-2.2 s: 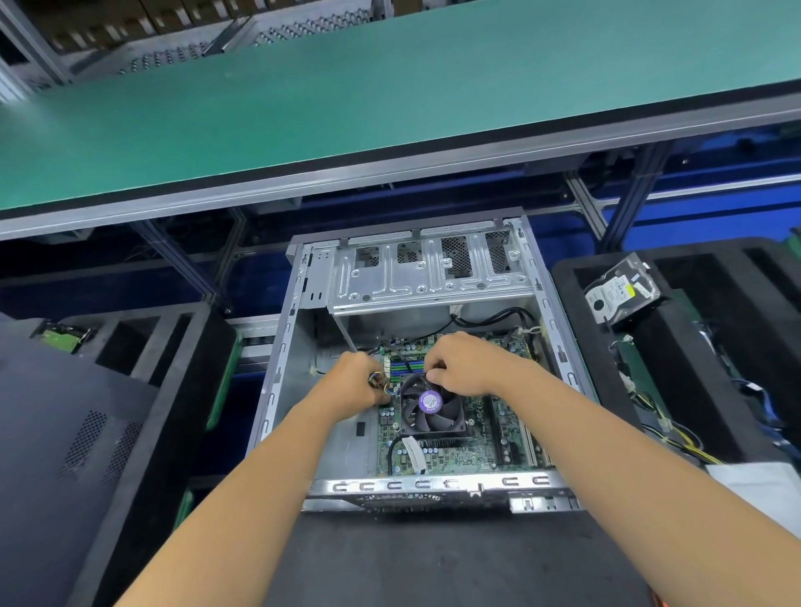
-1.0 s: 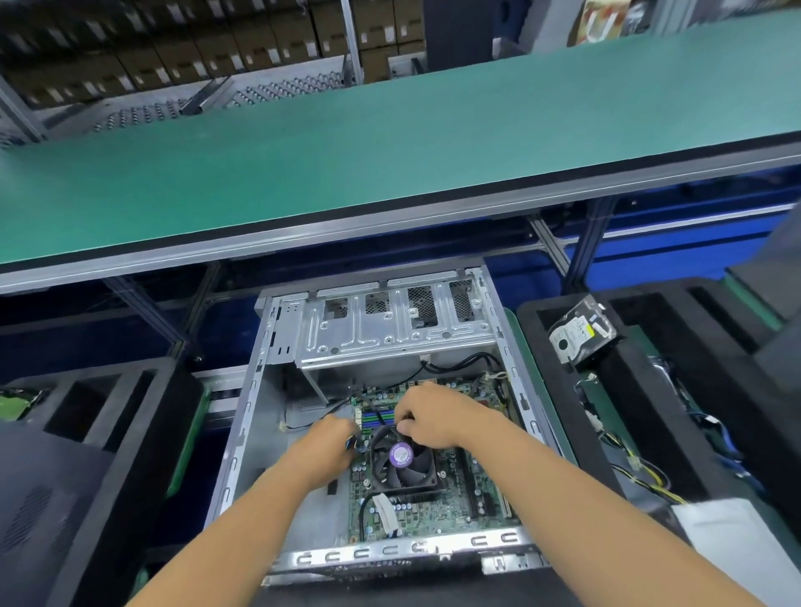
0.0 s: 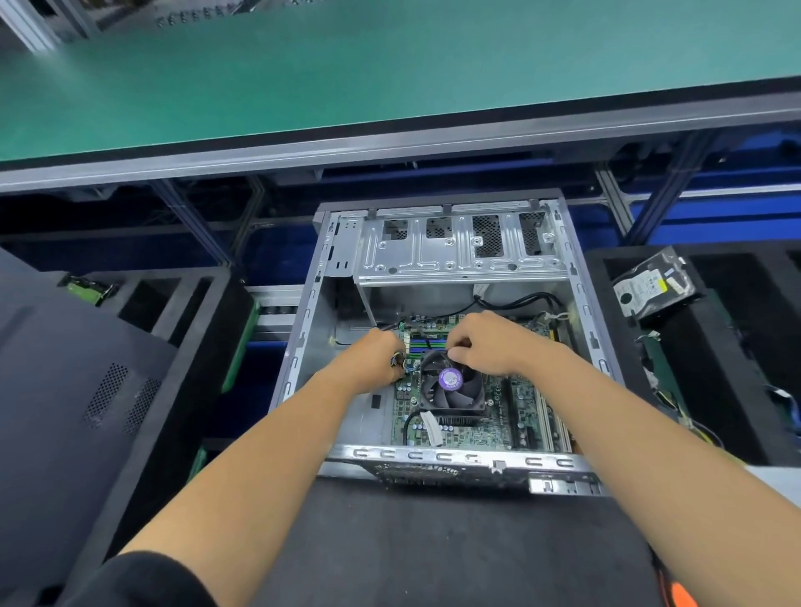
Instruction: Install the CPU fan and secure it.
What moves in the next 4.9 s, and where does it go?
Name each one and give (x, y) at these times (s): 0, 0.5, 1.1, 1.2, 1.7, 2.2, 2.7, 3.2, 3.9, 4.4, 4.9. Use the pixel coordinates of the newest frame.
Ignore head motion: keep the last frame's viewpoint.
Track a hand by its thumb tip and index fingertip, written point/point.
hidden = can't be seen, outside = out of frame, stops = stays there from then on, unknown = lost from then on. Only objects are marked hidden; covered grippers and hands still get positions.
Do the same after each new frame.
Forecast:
left hand: (402, 366)/(398, 358) (399, 367)/(400, 363) (399, 363)/(404, 357) (403, 365)/(406, 358) (401, 370)/(402, 360) (390, 365)/(393, 366) (381, 352)/(391, 351) (388, 364)/(404, 362) (405, 370)/(403, 361) (393, 367)/(402, 359) (399, 368)/(404, 363)

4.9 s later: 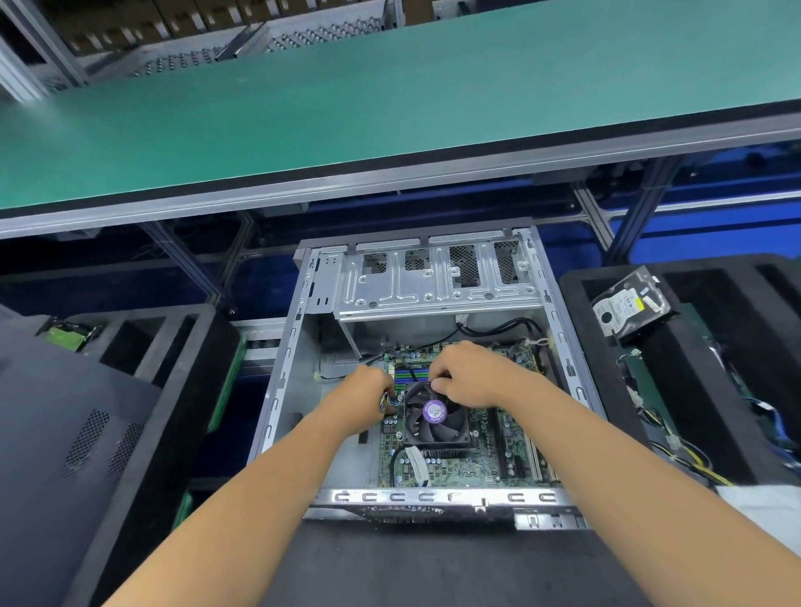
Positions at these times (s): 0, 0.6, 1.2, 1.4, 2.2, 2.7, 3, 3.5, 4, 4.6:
left hand: (385, 401)/(390, 395) (391, 401)/(388, 391) (391, 403)/(381, 396) (390, 402)/(381, 394) (390, 407)/(381, 394) (349, 374)/(373, 381) (441, 409)/(429, 379) (443, 457)/(442, 396) (451, 455)/(448, 390) (462, 402)/(448, 398)
right hand: (434, 376)/(444, 391) (434, 377)/(439, 392) (435, 376)/(446, 392) (436, 375)/(447, 392) (434, 378)/(440, 391) (433, 377)/(432, 387) (454, 359)/(456, 369) (471, 346)/(473, 339) (468, 350)/(471, 350) (470, 379)/(466, 378)

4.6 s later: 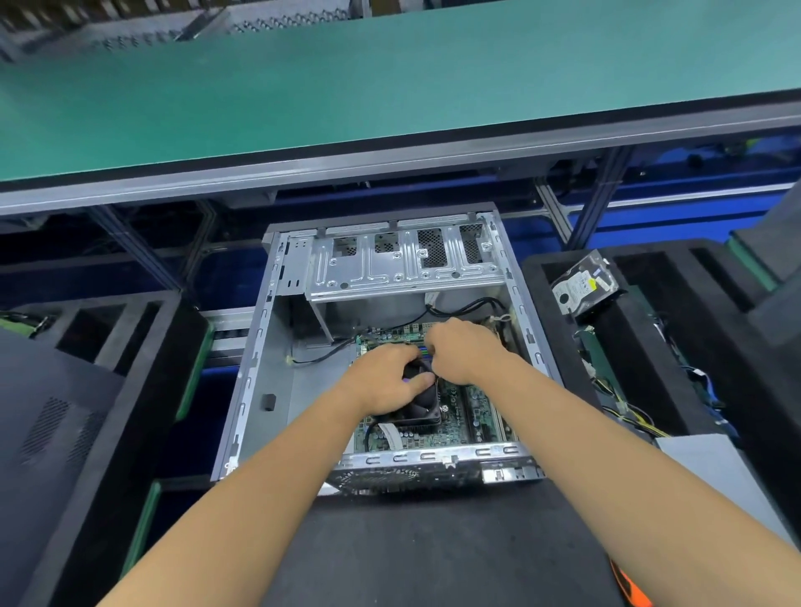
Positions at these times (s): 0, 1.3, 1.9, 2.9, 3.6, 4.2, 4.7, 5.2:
left hand: (432, 373)/(419, 371) (433, 443)/(430, 374) (369, 351)/(381, 348) (349, 364)/(368, 375) (312, 371)/(331, 364) (345, 362)/(357, 341) (348, 363)/(345, 364) (339, 352)/(357, 356)
right hand: (439, 353)/(436, 352) (445, 326)/(441, 327) (406, 364)/(417, 360) (397, 388)/(403, 362) (412, 334)/(431, 351) (445, 342)/(451, 348) (457, 331)/(469, 338) (465, 345)/(473, 348)

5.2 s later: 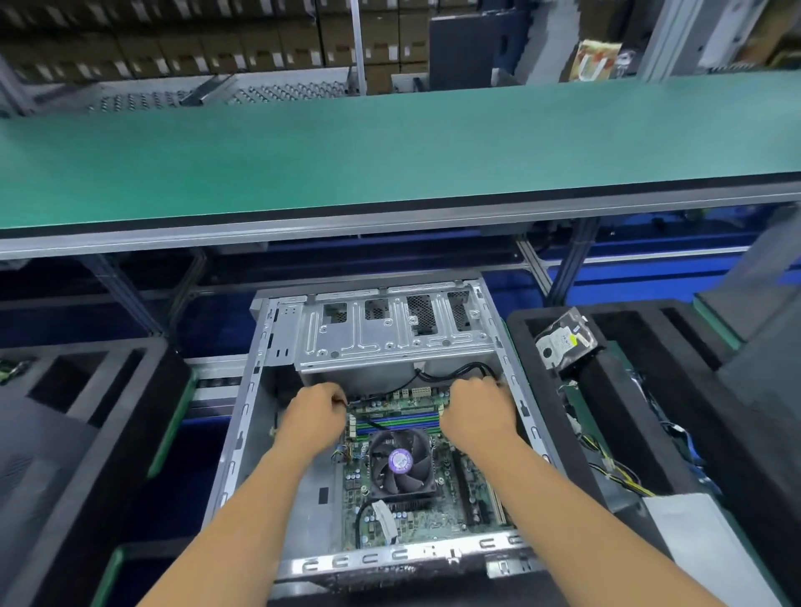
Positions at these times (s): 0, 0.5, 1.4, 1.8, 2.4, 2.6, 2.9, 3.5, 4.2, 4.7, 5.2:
orange and black screwdriver: outside outside outside outside outside outside outside (622, 582) (631, 461) (647, 254) (508, 330)
left hand: (328, 406)/(346, 410) (314, 406)/(329, 418) (351, 389)/(350, 398) (349, 390)/(338, 404) (479, 340)/(476, 349) (512, 352)/(509, 362) (562, 386)/(561, 391) (562, 407)/(557, 399) (595, 369)/(597, 351) (481, 310)/(504, 325) (455, 383)/(451, 400)
right hand: (453, 401)/(462, 404) (456, 415)/(461, 412) (445, 429)/(452, 410) (450, 411)/(446, 396) (501, 331)/(494, 343) (542, 334)/(533, 344) (569, 410)/(561, 406) (554, 470)/(545, 463) unknown

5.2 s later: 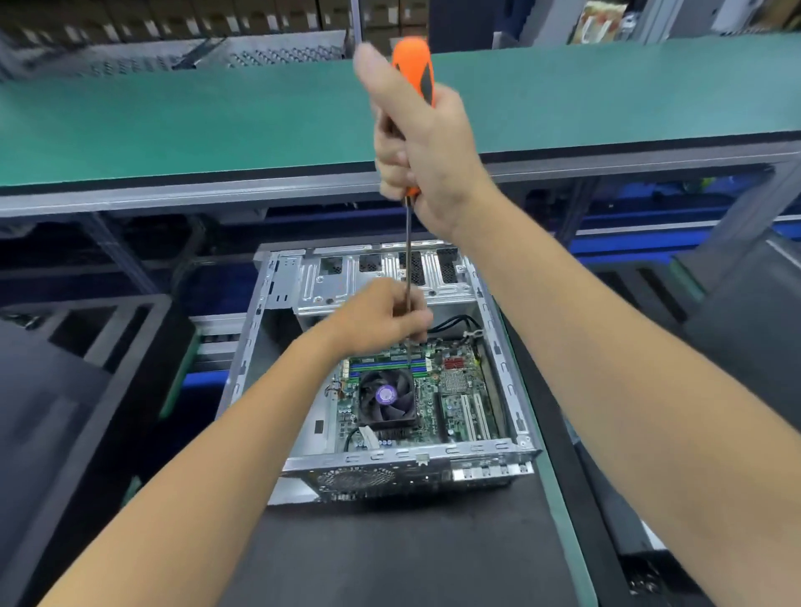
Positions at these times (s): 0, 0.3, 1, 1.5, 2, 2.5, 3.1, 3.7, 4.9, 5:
orange and black screwdriver: (411, 192) (415, 232) (428, 240) (425, 244) (418, 243) (425, 227) (410, 223) stops
left hand: (427, 316)/(423, 331) (429, 363)/(421, 364) (433, 381)/(409, 378) (421, 372)/(415, 370) (424, 373)/(419, 377) (434, 418)/(424, 384) stops
right hand: (353, 72)/(412, 116) (365, 155)/(420, 175) (381, 167)/(437, 188) (378, 167)/(432, 192) (386, 148)/(394, 197) (365, 147)/(388, 158) (363, 147)/(395, 166) (383, 172)/(384, 178) (388, 167)/(385, 177) (393, 170)/(387, 181)

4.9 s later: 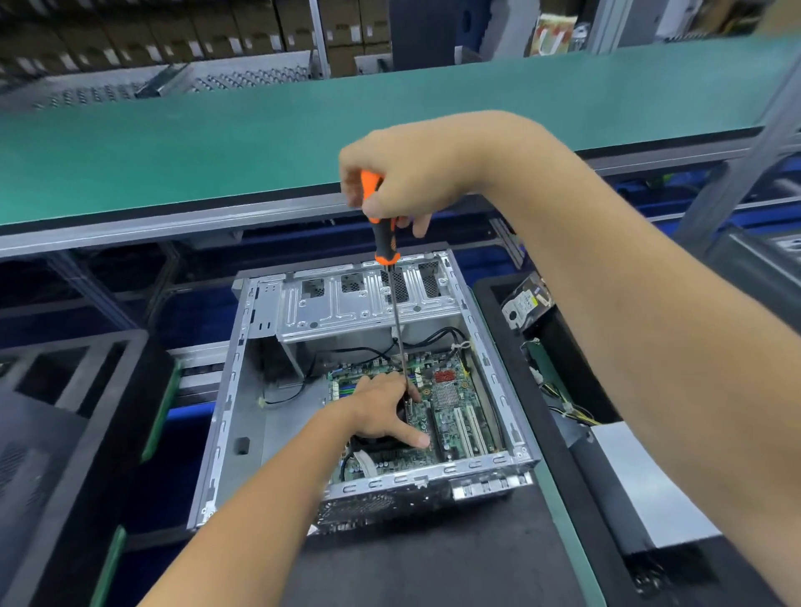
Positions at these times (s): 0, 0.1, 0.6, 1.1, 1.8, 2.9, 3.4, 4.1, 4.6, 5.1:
orange and black screwdriver: (388, 259) (386, 260) (385, 262) (389, 266) (387, 267) (406, 262) (402, 267) (397, 281) (405, 284) (403, 287)
left hand: (431, 439)/(419, 400) (431, 438)/(419, 399) (429, 438)/(418, 400) (429, 438)/(417, 400) (392, 443)/(401, 383) (391, 443)/(419, 413) (423, 430)/(411, 426) (420, 429)/(415, 427) (433, 429)/(410, 428) (432, 429)/(414, 424)
right hand: (363, 194)/(362, 203) (369, 197)/(363, 208) (366, 201)/(357, 208) (360, 204)/(359, 210) (361, 213)/(364, 208) (381, 192)/(382, 185) (376, 198)/(379, 192) (370, 217)/(372, 208) (383, 228)/(381, 225) (389, 226)/(384, 239)

